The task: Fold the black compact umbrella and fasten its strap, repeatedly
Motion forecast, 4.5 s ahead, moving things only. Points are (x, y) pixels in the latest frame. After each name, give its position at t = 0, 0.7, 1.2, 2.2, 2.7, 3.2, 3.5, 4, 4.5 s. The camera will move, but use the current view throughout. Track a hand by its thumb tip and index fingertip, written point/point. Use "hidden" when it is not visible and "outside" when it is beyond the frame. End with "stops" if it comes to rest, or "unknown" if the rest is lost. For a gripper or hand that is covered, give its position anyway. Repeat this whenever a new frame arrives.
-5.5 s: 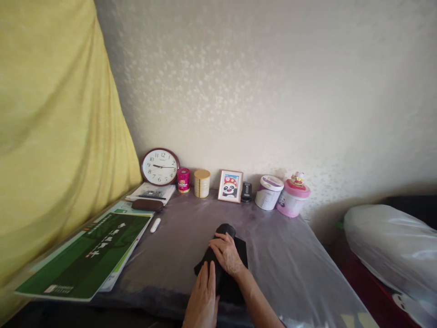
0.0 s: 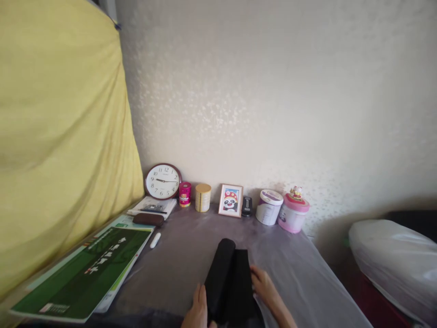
right hand: (247, 273)/(243, 276) (234, 263)/(233, 261) (216, 257)/(216, 253) (214, 263)/(210, 263) (214, 257)/(209, 262) (249, 245)/(246, 243) (251, 270)/(248, 272) (270, 292)/(271, 298) (239, 275)/(239, 268)

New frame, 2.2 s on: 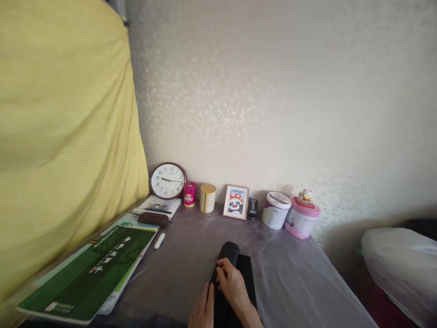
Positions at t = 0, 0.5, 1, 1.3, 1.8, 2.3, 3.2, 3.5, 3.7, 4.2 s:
right hand: (220, 268)/(215, 267) (219, 261)/(214, 267) (256, 250)/(252, 248) (257, 277)/(254, 279) (279, 302)/(279, 309) (245, 282)/(245, 273) (214, 273)/(210, 267) (215, 278)/(209, 273) (216, 283)/(209, 280) (245, 253)/(244, 250)

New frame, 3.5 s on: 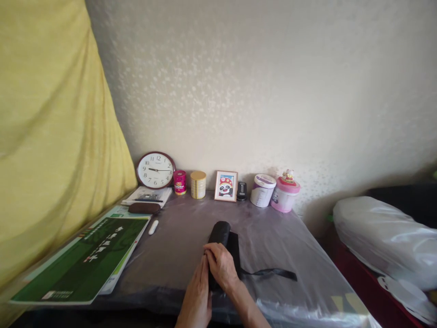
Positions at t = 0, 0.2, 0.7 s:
right hand: (209, 250)/(203, 247) (210, 254)/(203, 253) (236, 228)/(235, 226)

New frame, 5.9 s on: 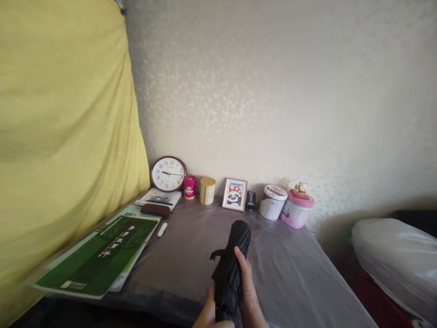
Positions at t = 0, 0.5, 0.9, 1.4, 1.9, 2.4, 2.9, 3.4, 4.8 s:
black compact umbrella: (231, 267) (232, 263) (227, 261) (222, 266) (223, 265) (222, 266) (220, 268) (220, 269) (213, 263)
left hand: (231, 319)/(218, 276) (233, 305)/(217, 267) (212, 305)/(212, 260) (206, 305)/(214, 262) (206, 303)/(220, 266) (205, 309)/(213, 270) (199, 314)/(206, 276) (195, 317)/(212, 276) (189, 292)/(193, 267)

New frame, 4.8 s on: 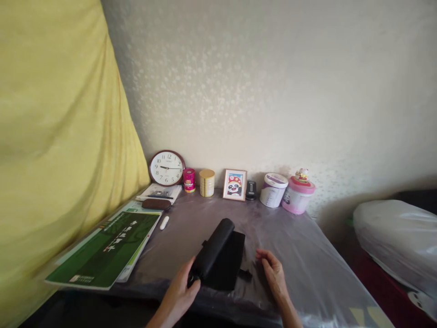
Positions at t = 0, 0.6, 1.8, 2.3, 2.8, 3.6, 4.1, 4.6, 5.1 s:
black compact umbrella: (215, 251) (214, 249) hidden (213, 241) (215, 242) (228, 256) (232, 255) stops
left hand: (193, 279)/(196, 256) (179, 274)/(190, 244) unknown

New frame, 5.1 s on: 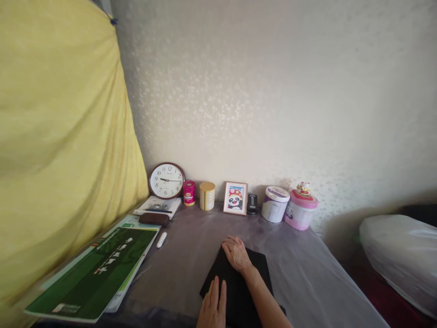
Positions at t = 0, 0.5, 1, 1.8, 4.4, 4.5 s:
left hand: (210, 309)/(225, 283) (210, 309)/(223, 284) outside/(222, 283) outside/(220, 284) unknown
right hand: (225, 244)/(220, 247) (220, 262)/(214, 265) (267, 267)/(268, 264) (227, 256)/(228, 253) (256, 262)/(255, 254) (263, 267)/(262, 261)

